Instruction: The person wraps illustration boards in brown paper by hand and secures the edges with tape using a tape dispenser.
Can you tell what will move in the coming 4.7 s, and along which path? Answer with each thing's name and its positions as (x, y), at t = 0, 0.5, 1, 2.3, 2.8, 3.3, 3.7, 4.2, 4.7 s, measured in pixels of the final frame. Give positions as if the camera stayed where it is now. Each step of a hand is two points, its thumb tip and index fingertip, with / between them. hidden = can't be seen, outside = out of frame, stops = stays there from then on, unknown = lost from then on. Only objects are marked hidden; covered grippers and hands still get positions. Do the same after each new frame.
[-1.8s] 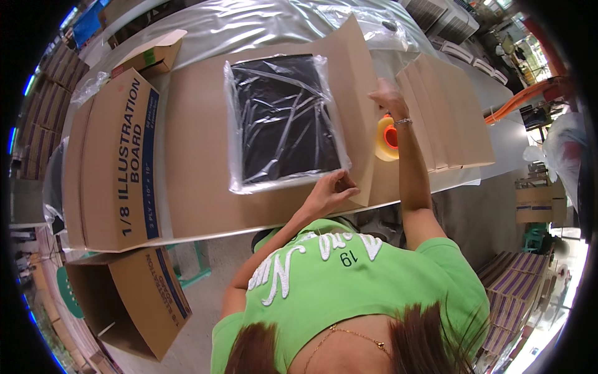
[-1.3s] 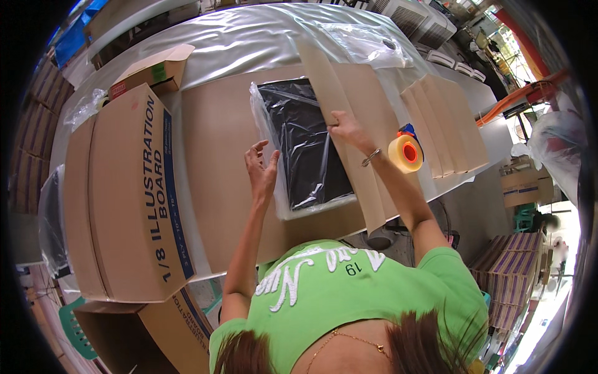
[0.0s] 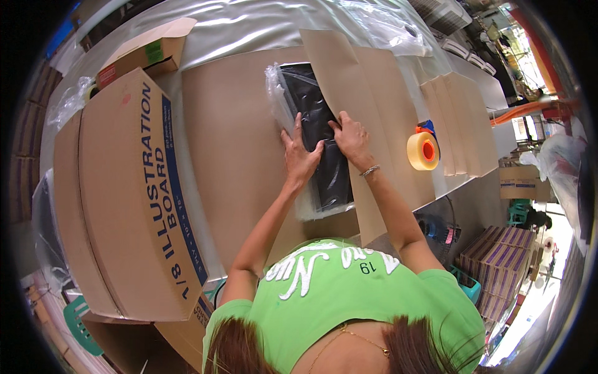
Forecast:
brown wrapping paper sheet: (336, 142) (338, 141) (336, 144) (335, 142) (334, 135) (335, 135) (333, 136) (323, 148) (327, 148)
left hand: (323, 142)/(296, 112) (326, 140)/(303, 112) (324, 145)/(304, 114) (319, 135)/(300, 109) (318, 136)/(304, 111) (315, 134)/(301, 111) (310, 116)/(272, 101) (318, 114)/(262, 115) (314, 118)/(257, 120)
right hand: (331, 122)/(341, 123) (332, 120)/(340, 122) (331, 127)/(337, 130) (326, 126)/(335, 138) (320, 129)/(329, 139) (317, 128)/(324, 140) (311, 131)/(316, 133) (311, 139)/(315, 133) (333, 130)/(338, 114)

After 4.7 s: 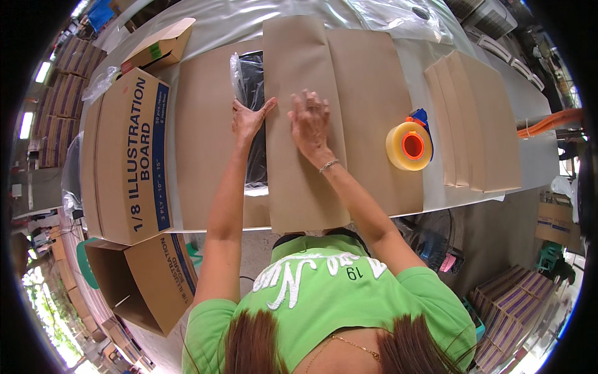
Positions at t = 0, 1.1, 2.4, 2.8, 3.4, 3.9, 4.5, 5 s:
left hand: (277, 101)/(232, 102) (273, 107)/(228, 108) (278, 103)/(234, 102) (280, 101)/(236, 98) (268, 104)/(247, 97) (197, 150)/(182, 150) (187, 139)/(191, 141) (200, 135)/(175, 123)
right hand: (291, 112)/(297, 96) (332, 91)/(335, 85) (317, 76)/(330, 61) (285, 90)/(291, 69) (289, 93)/(288, 73) (291, 91)/(290, 72) unknown

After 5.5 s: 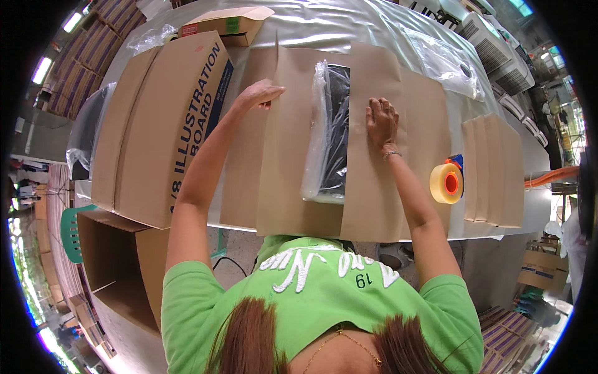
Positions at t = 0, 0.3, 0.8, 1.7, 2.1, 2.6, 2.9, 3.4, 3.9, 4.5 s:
brown wrapping paper sheet: (355, 140) (352, 146) (360, 149) (362, 138) (363, 138) (357, 141) (356, 144) (360, 135) (358, 122) (364, 137)
left hand: (286, 90)/(267, 103) (367, 96)/(354, 100) (375, 111)/(365, 113) (384, 111)/(376, 129) (385, 113)/(376, 130) (383, 114)/(375, 125) (385, 114)/(378, 121) (388, 111)/(382, 120) (387, 114)/(384, 126) (385, 101)/(378, 119)
right hand: (369, 109)/(372, 100) (365, 110)/(368, 102) (368, 114)/(368, 103) (372, 121)/(369, 103) (374, 124)/(369, 108) (359, 95)/(354, 81) (359, 92)/(353, 79) (377, 115)/(368, 96) (372, 118)/(365, 95) (385, 98)/(385, 86)

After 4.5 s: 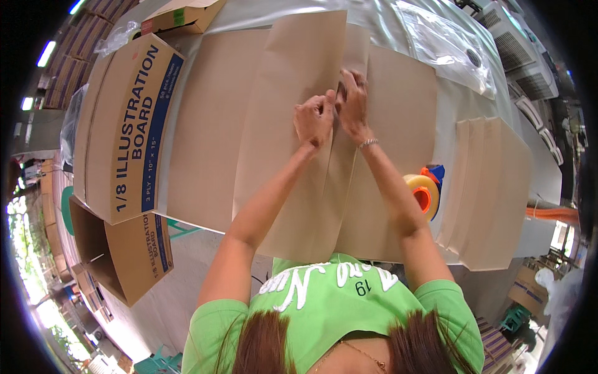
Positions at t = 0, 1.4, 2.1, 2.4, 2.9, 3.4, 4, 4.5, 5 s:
brown wrapping paper sheet: (304, 136) (302, 141) (301, 142) (304, 140) (294, 153) (292, 155) (300, 143) (302, 143) (307, 143)
left hand: (331, 92)/(326, 112) (246, 144)/(250, 136) (264, 78)/(267, 73) (269, 57)/(273, 54) (248, 182)/(249, 164) (240, 212)/(241, 191) (291, 125)/(284, 94) (311, 133)/(321, 107) (316, 133)/(326, 108)
right hand: (338, 86)/(338, 70) (329, 129)/(334, 135) (332, 129)/(338, 135) (332, 128)/(339, 133) (333, 123)/(340, 127) (331, 122)/(339, 126) (330, 122)/(336, 125) (333, 124)/(342, 107) (336, 96)/(352, 77)

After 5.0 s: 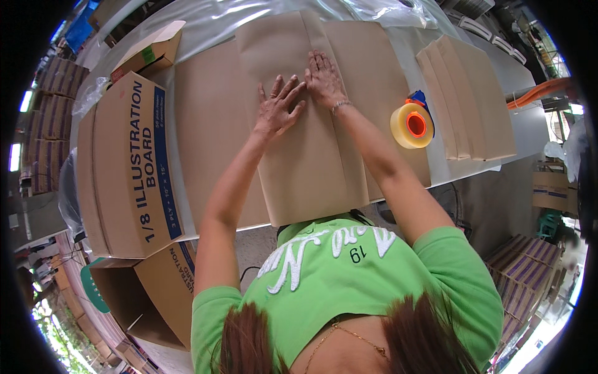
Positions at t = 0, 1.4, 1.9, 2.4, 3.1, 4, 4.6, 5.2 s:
brown wrapping paper sheet: (299, 117) (294, 115) (290, 120) (297, 126) (295, 129) (291, 116) (295, 113) (299, 113)
blue and orange tape dispenser with tape roll: (413, 122) (413, 122) (400, 121) (412, 103) (324, 101) (321, 93) (320, 84) (323, 71)
left hand: (304, 104)/(303, 82) (298, 111)/(290, 89) (295, 112)/(286, 90) (304, 103)/(302, 86) (308, 102)/(308, 85) (320, 60)/(317, 68) (325, 47)/(320, 48) (315, 42)/(312, 39)
right hand: (306, 71)/(312, 52) (372, 175)/(367, 163) (406, 122)/(411, 110) (423, 109)/(423, 99) (320, 108)/(324, 82) (318, 100)/(319, 73) (310, 84)/(318, 63) (307, 50)/(313, 45)

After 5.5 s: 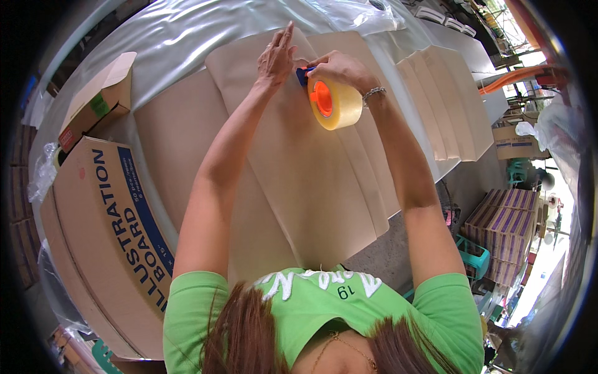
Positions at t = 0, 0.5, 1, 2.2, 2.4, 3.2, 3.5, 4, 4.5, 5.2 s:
brown wrapping paper sheet: (299, 145) (297, 146) (293, 142) (293, 150) (301, 152) (298, 148) (307, 152) (318, 160) (314, 159) (339, 188)
blue and orange tape dispenser with tape roll: (330, 97) (329, 95) (377, 215) (388, 203) (405, 235) (375, 189) (322, 57) (322, 76) (387, 207) (424, 141)
left hand: (298, 49)/(296, 30) (302, 67)/(304, 60) (309, 75)/(310, 60) (357, 158)/(359, 131) (362, 152)/(359, 123) (319, 131)/(309, 105) (321, 178)/(305, 157) (313, 172)/(294, 153) (323, 177)/(304, 157) (393, 235)/(390, 219)
right hand: (311, 76)/(311, 68) (312, 77)/(315, 78) (364, 201)/(361, 187) (367, 199)/(367, 200) (394, 225)/(387, 225) (369, 198)/(377, 181) (314, 62)/(320, 37) (312, 83)/(316, 58) (375, 216)/(391, 209) (439, 139)/(441, 127)

